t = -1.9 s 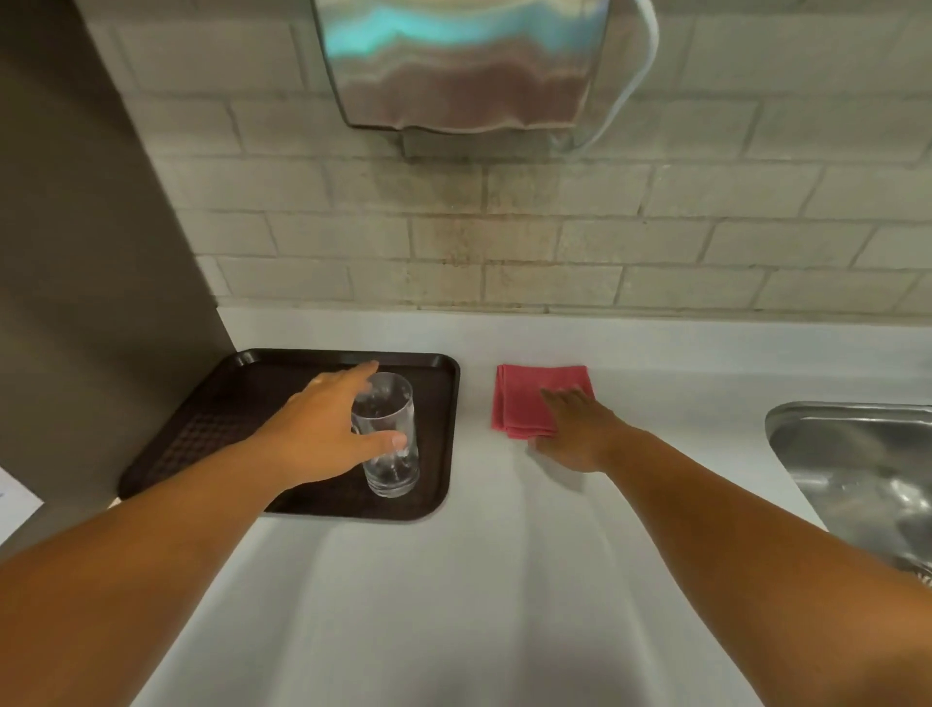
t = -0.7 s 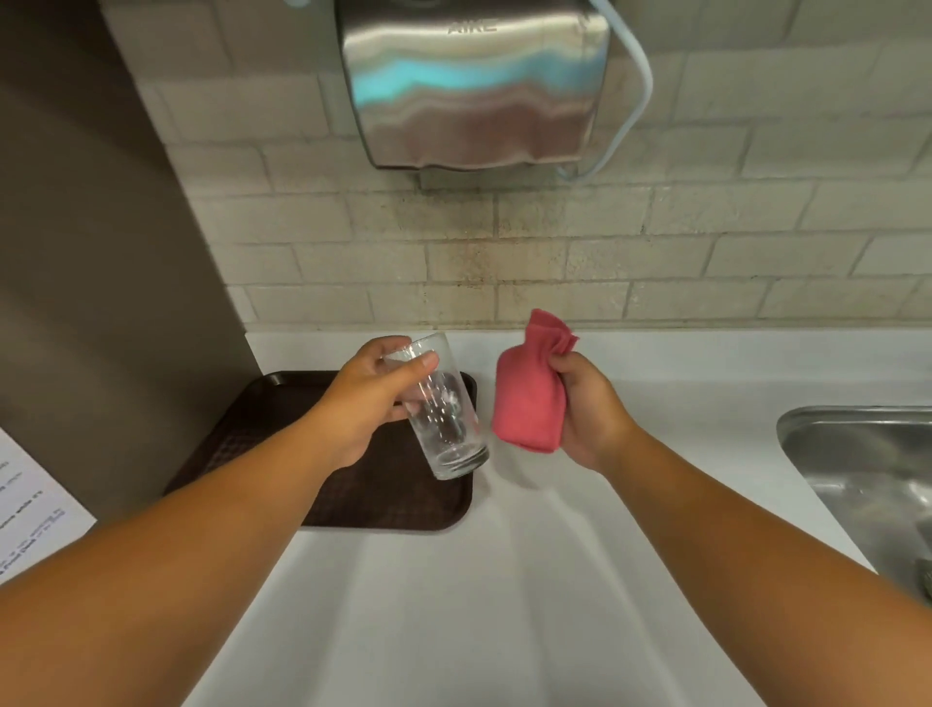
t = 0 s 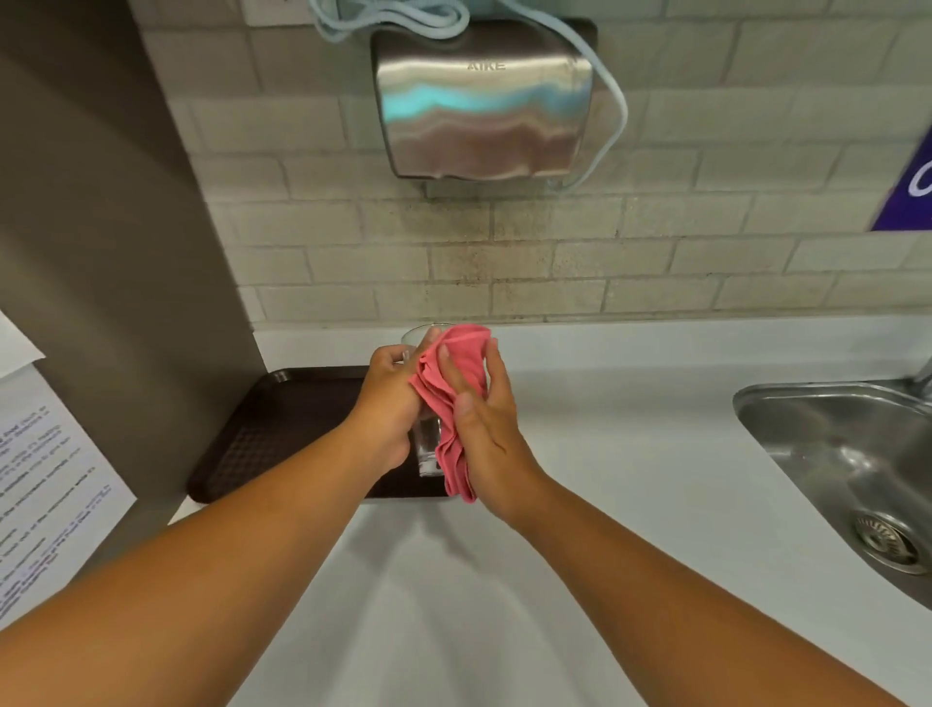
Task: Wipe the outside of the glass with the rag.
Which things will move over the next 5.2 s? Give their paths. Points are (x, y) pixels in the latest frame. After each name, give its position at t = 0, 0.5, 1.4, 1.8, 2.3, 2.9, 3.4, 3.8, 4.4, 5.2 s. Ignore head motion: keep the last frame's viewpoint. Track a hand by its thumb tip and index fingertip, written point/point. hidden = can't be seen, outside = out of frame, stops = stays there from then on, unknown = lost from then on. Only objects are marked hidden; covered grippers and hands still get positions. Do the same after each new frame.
clear drinking glass: (434, 402) (421, 408) (450, 422) (422, 393) (433, 387) (417, 393) (409, 380) (415, 385) (418, 370) (420, 356)
pink cloth rag: (454, 401) (441, 426) (475, 383) (428, 442) (463, 385) (426, 399) (407, 436) (418, 400) (419, 417) (408, 424)
left hand: (438, 327)/(434, 357) (438, 329)/(419, 358) (447, 343)/(436, 367) (425, 322)/(420, 347) (424, 310)/(420, 341) (424, 315)/(413, 344) (402, 306)/(393, 335) (415, 310)/(417, 334) (403, 294)/(418, 323) (403, 283)/(435, 315)
right hand: (437, 380)/(459, 330) (426, 388)/(437, 347) (477, 320)/(451, 320) (427, 386)/(453, 331) (471, 329)/(449, 322) (438, 328)/(436, 288) (421, 387)/(416, 329) (420, 326)/(414, 279) (396, 372)/(449, 303) (403, 365)/(449, 300)

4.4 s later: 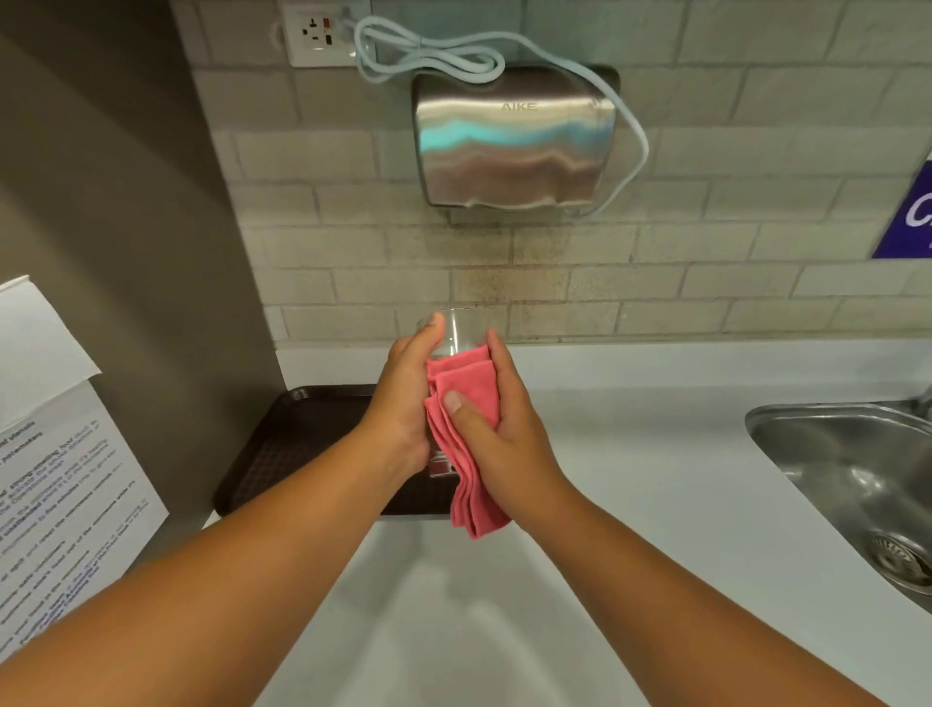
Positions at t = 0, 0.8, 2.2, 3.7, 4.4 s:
clear drinking glass: (456, 388) (459, 374) (467, 391) (472, 378) (464, 390)
pink cloth rag: (465, 431) (457, 438) (504, 410) (481, 402) (473, 416)
left hand: (444, 315)/(453, 342) (445, 305)/(471, 335) (446, 310)/(477, 344) (471, 300)/(488, 312) (449, 307)/(507, 354)
right hand: (442, 389)/(488, 324) (450, 382)/(489, 321) (518, 340)/(499, 319) (492, 320)/(505, 273) (461, 337)/(498, 289)

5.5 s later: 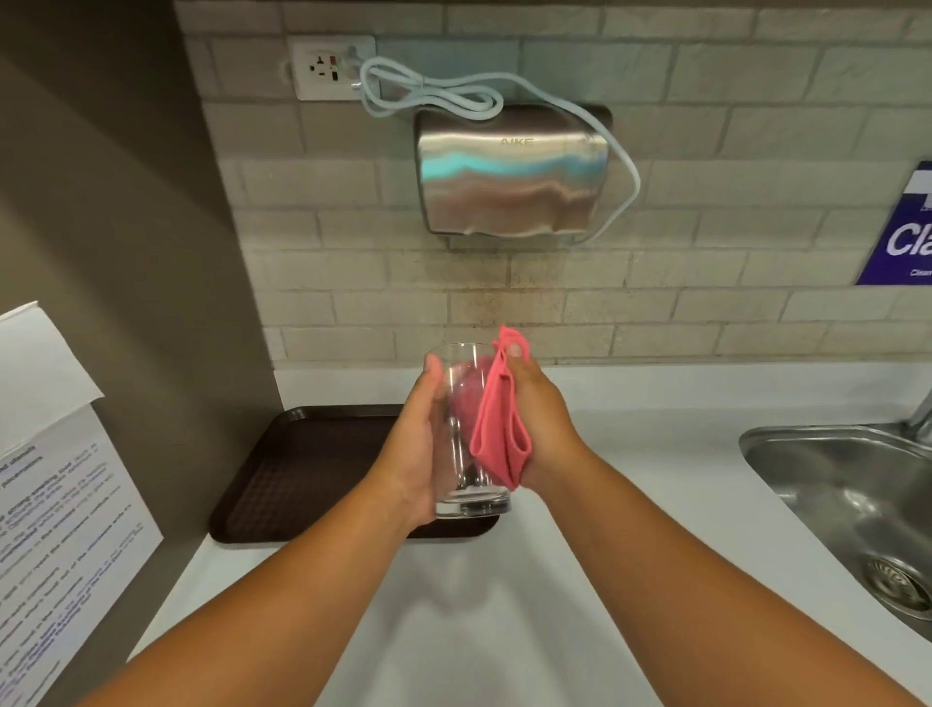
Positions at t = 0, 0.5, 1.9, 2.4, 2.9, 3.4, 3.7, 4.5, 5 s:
clear drinking glass: (469, 429) (465, 424) (471, 407) (471, 400) (478, 410) (466, 406) (475, 412) (474, 414) (490, 423)
pink cloth rag: (499, 411) (486, 447) (506, 392) (479, 428) (502, 380) (463, 442) (500, 388) (509, 394) (521, 416)
left hand: (435, 357)/(494, 376) (433, 344)/(450, 358) (432, 353)/(476, 353) (455, 351)/(468, 349) (450, 373)/(483, 375) (439, 366)/(492, 378) (440, 378)/(489, 387) (437, 369)/(485, 379) (473, 361)/(501, 390)
right hand: (511, 339)/(481, 350) (489, 375)/(505, 350) (525, 319)/(508, 315) (494, 357)/(526, 321) (522, 303)/(505, 302) (454, 375)/(491, 316) (508, 315)/(496, 307) (514, 310)/(496, 322) (544, 344)/(505, 360)

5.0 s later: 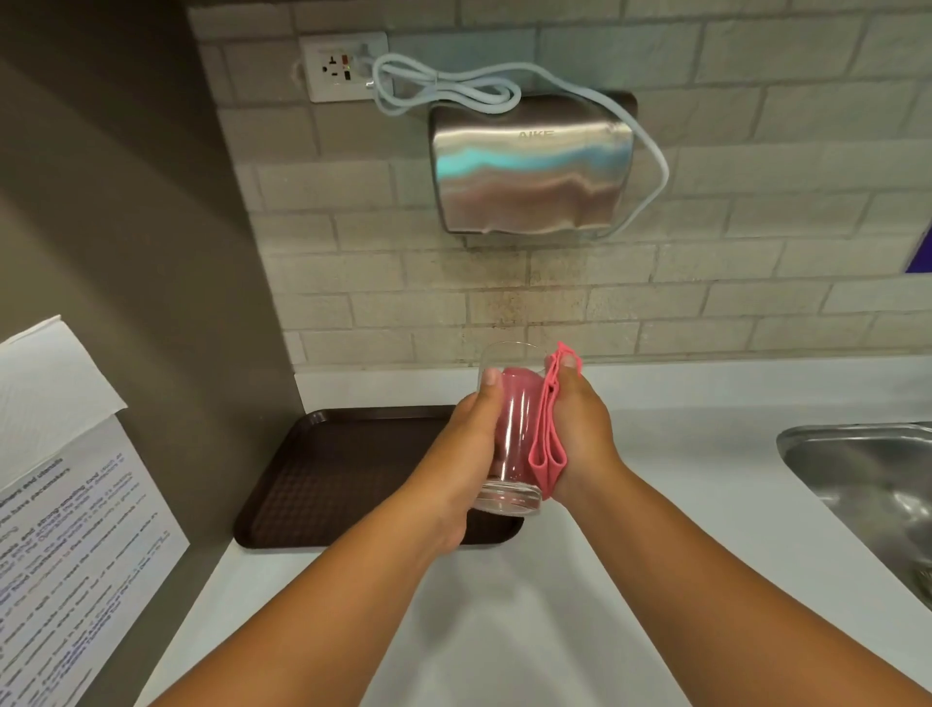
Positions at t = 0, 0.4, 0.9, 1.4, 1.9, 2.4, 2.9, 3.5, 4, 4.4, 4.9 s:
clear drinking glass: (513, 430) (495, 397) (496, 398) (504, 409) (475, 378) (485, 399) (506, 422) (511, 415) (534, 431) (532, 396) (544, 390)
pink cloth rag: (545, 421) (485, 452) (537, 396) (503, 435) (510, 439) (513, 380) (535, 422) (536, 409) (563, 426) (534, 421) (566, 375)
left hand: (494, 367)/(523, 395) (478, 357)/(503, 362) (467, 358)/(512, 369) (485, 360)/(517, 365) (446, 343)/(482, 352) (443, 365)/(500, 374) (500, 369)/(517, 401) (473, 382)/(529, 407) (529, 352)/(563, 417) (513, 385)/(541, 387) (562, 398)/(541, 374)
right hand: (568, 346)/(527, 363) (486, 381)/(536, 329) (549, 320)/(513, 334) (497, 355)/(544, 305) (529, 364)/(507, 352) (508, 282)/(512, 282) (550, 353)/(519, 363) (559, 312)/(550, 316) (602, 350)/(537, 379) (518, 351)/(587, 301) (563, 285)/(554, 283)

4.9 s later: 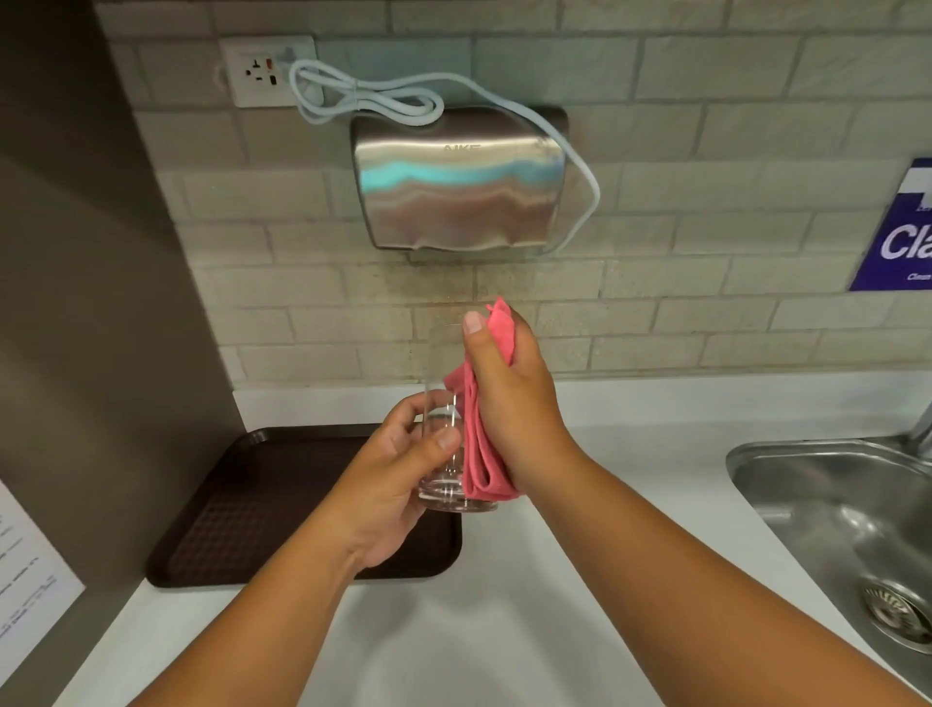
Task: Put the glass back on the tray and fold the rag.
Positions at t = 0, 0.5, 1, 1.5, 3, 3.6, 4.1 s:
clear drinking glass: (457, 423) (470, 426) (411, 476) (408, 497) (399, 490) stops
pink cloth rag: (481, 407) (523, 439) (568, 492) (557, 501) (562, 561) (544, 490) (534, 468)
left hand: (468, 434)/(462, 403) (466, 442)/(488, 404) (423, 501)/(405, 457) (424, 533)/(393, 489) (520, 526)/(539, 512) (504, 447)/(515, 445) (486, 429)/(496, 416)
right hand: (472, 312)/(472, 307) (544, 360)/(496, 391) (588, 410)/(555, 420) (577, 415)/(542, 424) (598, 518)/(582, 507) (583, 444)/(562, 445) (560, 432)/(543, 420)

